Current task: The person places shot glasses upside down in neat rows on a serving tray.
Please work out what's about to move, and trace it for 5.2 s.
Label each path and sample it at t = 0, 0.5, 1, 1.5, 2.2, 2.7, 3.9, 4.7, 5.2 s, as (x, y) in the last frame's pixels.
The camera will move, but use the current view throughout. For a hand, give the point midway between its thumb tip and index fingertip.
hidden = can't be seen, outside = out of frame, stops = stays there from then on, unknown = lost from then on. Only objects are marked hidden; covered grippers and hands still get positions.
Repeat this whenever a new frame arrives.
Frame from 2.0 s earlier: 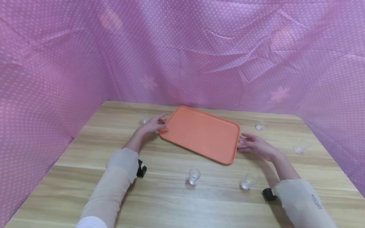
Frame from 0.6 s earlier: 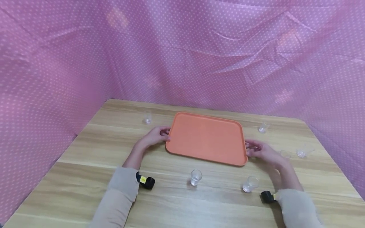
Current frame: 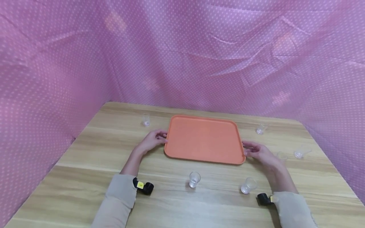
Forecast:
left hand: (166, 137) (166, 136) (165, 136) (165, 136) (164, 134) (142, 113) (144, 122) (145, 123) (148, 121)

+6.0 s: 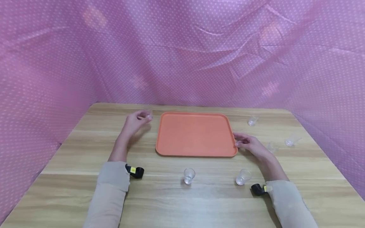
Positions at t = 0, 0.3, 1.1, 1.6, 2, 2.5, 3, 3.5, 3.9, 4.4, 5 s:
clear shot glass: (148, 115) (153, 112) (163, 115) (168, 115) (169, 117) (168, 119) (167, 120) (165, 124) (164, 125) stops
left hand: (148, 115) (153, 113) (159, 117) (163, 117) (164, 116) (167, 117) (167, 118) (165, 120) (164, 121) stops

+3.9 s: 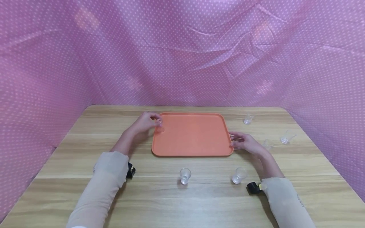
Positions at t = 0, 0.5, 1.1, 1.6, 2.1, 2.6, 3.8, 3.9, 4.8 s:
left hand: (160, 122) (159, 124) (158, 124) (150, 124) (154, 130) stops
right hand: (227, 139) (227, 139) (227, 139) (227, 139) (227, 139) (237, 128) (184, 169) (183, 171) (180, 179)

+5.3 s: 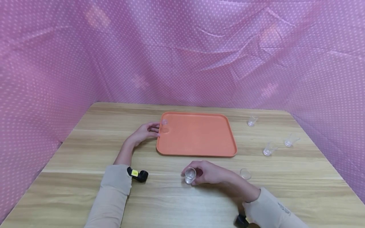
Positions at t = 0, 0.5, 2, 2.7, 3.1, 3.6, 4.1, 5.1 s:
clear shot glass: (190, 175) (190, 176) (183, 131) (182, 121) (180, 121) (179, 120) (179, 121) (177, 123)
right hand: (185, 179) (185, 180) (178, 135) (177, 123) (177, 123) (178, 125) (179, 124) (172, 119)

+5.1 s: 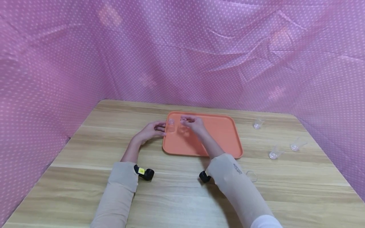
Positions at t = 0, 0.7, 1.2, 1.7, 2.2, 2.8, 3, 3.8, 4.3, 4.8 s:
right hand: (179, 119) (177, 121) (177, 121) (177, 120) (189, 111) (233, 113) (248, 123) (251, 168) (247, 177) (245, 179)

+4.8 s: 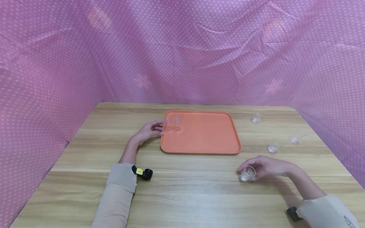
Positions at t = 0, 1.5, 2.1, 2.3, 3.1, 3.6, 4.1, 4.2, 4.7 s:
clear shot glass: (247, 174) (239, 159) (227, 145) (224, 139) (210, 123) (202, 120) (196, 116) (195, 116) (193, 119)
right hand: (243, 175) (234, 161) (222, 145) (219, 140) (205, 124) (197, 122) (194, 119) (195, 119) (193, 113)

